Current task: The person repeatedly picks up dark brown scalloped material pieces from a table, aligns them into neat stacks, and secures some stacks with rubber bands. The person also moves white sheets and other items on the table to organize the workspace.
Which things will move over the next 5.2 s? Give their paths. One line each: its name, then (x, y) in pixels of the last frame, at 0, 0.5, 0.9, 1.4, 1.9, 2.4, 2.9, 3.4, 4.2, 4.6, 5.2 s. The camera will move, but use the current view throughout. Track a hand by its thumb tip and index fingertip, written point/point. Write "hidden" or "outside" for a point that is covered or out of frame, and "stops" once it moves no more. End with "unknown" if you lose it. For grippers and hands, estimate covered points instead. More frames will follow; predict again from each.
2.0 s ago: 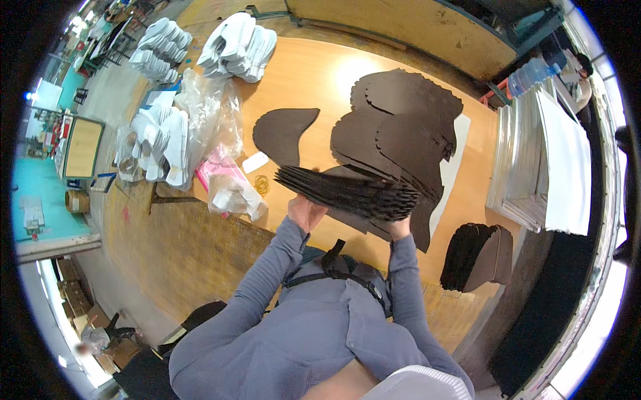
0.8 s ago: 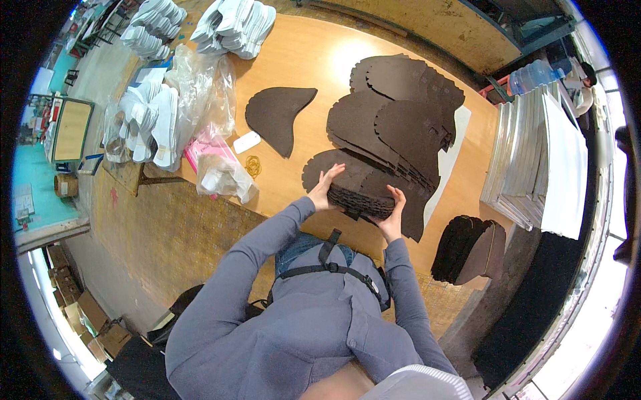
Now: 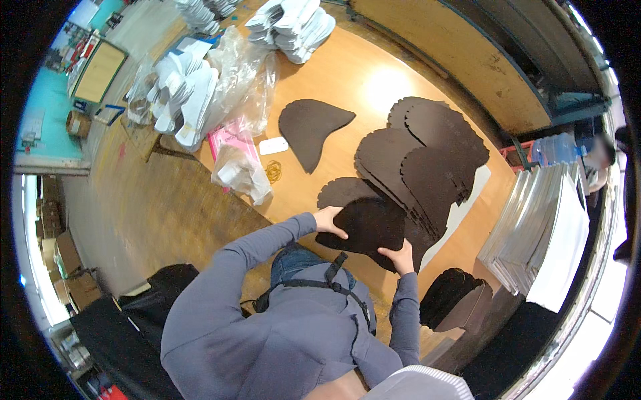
stack of dark brown scalloped pieces: (367, 226) (343, 153) (308, 114) (312, 126) stops
stack of dark brown scalloped pieces: (346, 193) (346, 193) (346, 193) (346, 193) (346, 193) (410, 246) (444, 286) (382, 245) (420, 264) (457, 285) (453, 267)
left hand: (343, 237)/(354, 216) (334, 161)/(330, 147) (296, 128)/(302, 127) (303, 138)/(297, 136) (322, 195)/(312, 182) (332, 201)/(327, 192) (333, 210)/(334, 202) (334, 188)/(336, 195) (347, 235)/(349, 202) (384, 249)/(403, 215) (382, 233)/(391, 212)
right hand: (380, 250)/(388, 234) (392, 201)/(397, 191) (394, 245)/(397, 238) (406, 256)/(410, 250) (415, 253)/(425, 259) (397, 254)/(406, 250) (428, 308)/(433, 302) (403, 262)/(403, 259) (381, 262)/(390, 250) (404, 254)/(421, 241) (409, 258)/(411, 238)

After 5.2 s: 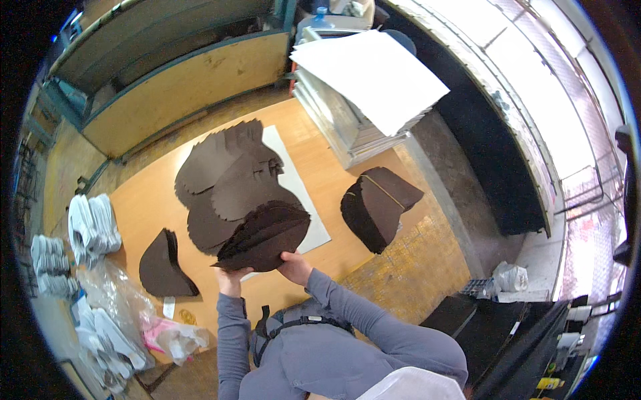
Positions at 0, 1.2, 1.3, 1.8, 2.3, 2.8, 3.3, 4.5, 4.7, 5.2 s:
stack of dark brown scalloped pieces: (264, 238) (276, 289) (279, 289) (227, 283) (140, 261) (164, 270) (159, 272) stops
stack of dark brown scalloped pieces: (248, 191) (248, 191) (248, 191) (248, 191) (248, 191) (248, 191) (251, 195) (284, 250) stops
left hand: (251, 268)/(238, 251) (266, 298)/(257, 283) (267, 298)/(261, 283) (220, 293)/(216, 277) (147, 276)/(141, 275) (165, 282)/(159, 285) (220, 282)/(214, 275) (242, 271)/(238, 279) (245, 268)/(245, 272) (241, 262)/(242, 267)
right hand: (284, 253)/(273, 241) (300, 274)/(291, 269) (302, 272)/(292, 266) (256, 265)/(247, 250) (286, 255)/(285, 249) (285, 250)/(283, 244) (275, 189)/(289, 181) (312, 274)/(312, 274) (310, 261)/(305, 269) (294, 262)/(297, 261)

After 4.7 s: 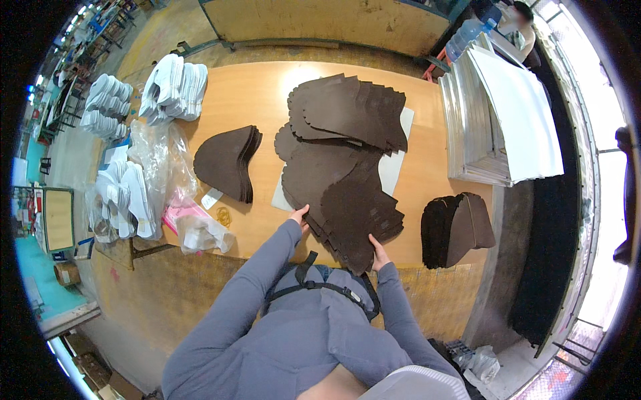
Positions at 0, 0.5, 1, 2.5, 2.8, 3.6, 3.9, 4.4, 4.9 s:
stack of dark brown scalloped pieces: (358, 215) (355, 213) (408, 231) (350, 227) (338, 224) (318, 217) (318, 236) (314, 238) (325, 196)
left hand: (308, 204)/(305, 207) (308, 197)/(304, 201) (315, 184)/(305, 192) (316, 233)/(294, 183) (310, 223)/(308, 209) (307, 231)/(301, 205) (302, 237)/(301, 223) (304, 238)/(301, 215) (309, 209)/(300, 185)
right hand: (371, 235)/(360, 239) (359, 228)/(359, 228) (404, 250)/(415, 235) (391, 201)/(382, 177) (379, 220)/(377, 193) (340, 235)/(345, 211) (340, 239)/(340, 223) (334, 246)/(332, 232) (382, 216)/(370, 188)

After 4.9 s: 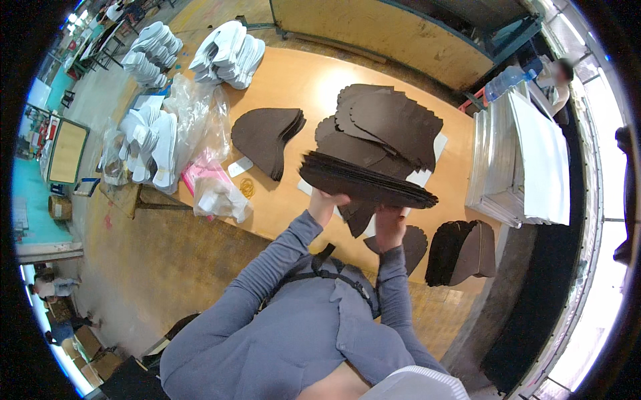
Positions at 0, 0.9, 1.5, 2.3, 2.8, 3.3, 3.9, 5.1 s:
stack of dark brown scalloped pieces: (367, 184) (328, 190) (308, 196) (336, 187) (326, 237) (317, 196) (261, 129) (262, 135)
dark brown scalloped piece: (412, 246) (412, 246) (412, 246) (412, 246) (412, 246) (412, 246) (412, 246) (396, 232)
left hand: (344, 195)/(340, 171) (337, 202)/(335, 188) (308, 208)/(304, 191) (294, 199)/(295, 183) (304, 238)/(311, 225) (307, 206)/(308, 192) (257, 145)/(256, 142) (338, 222)/(338, 208)
right hand: (408, 219)/(402, 191) (400, 189)/(395, 178) (373, 186)/(365, 177) (354, 211)/(365, 191) (346, 247)/(347, 234) (352, 200)/(356, 189) (398, 247)/(402, 241) (401, 243)/(406, 233)

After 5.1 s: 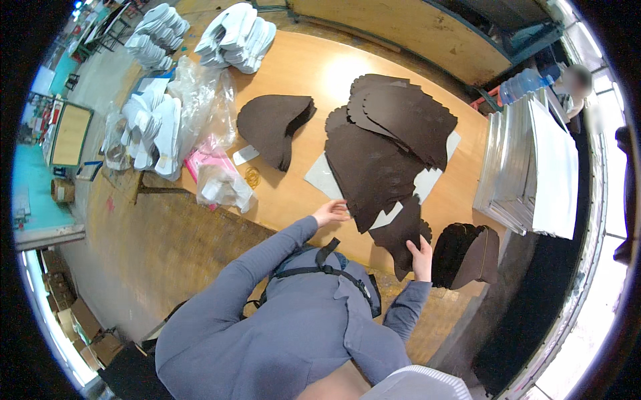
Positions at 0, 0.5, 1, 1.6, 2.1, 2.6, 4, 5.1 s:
dark brown scalloped piece: (403, 232) (315, 127) (270, 124) stops
dark brown scalloped piece: hidden (397, 243) (405, 241) (408, 227) (356, 161) (367, 146) hidden hidden
stack of dark brown scalloped pieces: (384, 182) (384, 182) (384, 182) (384, 182) (384, 182) (383, 193) (441, 194) (372, 211)
left hand: (345, 216)/(345, 202) (312, 143)/(311, 133) (261, 140)/(253, 137) (263, 144)/(248, 140) (343, 170)/(341, 162) (352, 159)/(345, 154) (406, 216)/(402, 188) (341, 209)/(342, 198)
right hand: (407, 243)/(412, 233) (410, 225)/(418, 212) (403, 256)/(425, 267) (424, 243)/(429, 233) (436, 174)/(440, 163) (395, 203)/(392, 203) (433, 234)/(449, 226) (401, 237)/(410, 227)

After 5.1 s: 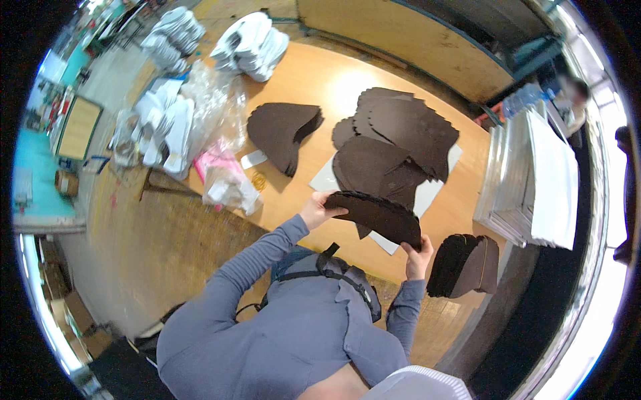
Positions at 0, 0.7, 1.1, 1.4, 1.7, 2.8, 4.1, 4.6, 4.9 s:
stack of dark brown scalloped pieces: (375, 217) (346, 236) (342, 201) (335, 190) (366, 198) (349, 210) (349, 196) (345, 207) (346, 206)
dark brown scalloped piece: hidden hidden hidden hidden (322, 154) (281, 132) stops
left hand: (344, 213)/(346, 203) (328, 235)/(336, 224) (327, 216)/(327, 205) (322, 196)/(324, 184) (312, 160)/(314, 146) (309, 192)/(308, 185) (346, 233)/(350, 226) (305, 214)/(304, 210) (327, 212)/(322, 210)
right hand: (402, 244)/(411, 235) (369, 245)/(374, 235) (372, 221)/(380, 210) (370, 210)/(374, 201) (361, 245)/(372, 219) (380, 231)/(373, 233) (357, 192)/(360, 184) (368, 215)/(377, 201) (368, 212)/(379, 199)

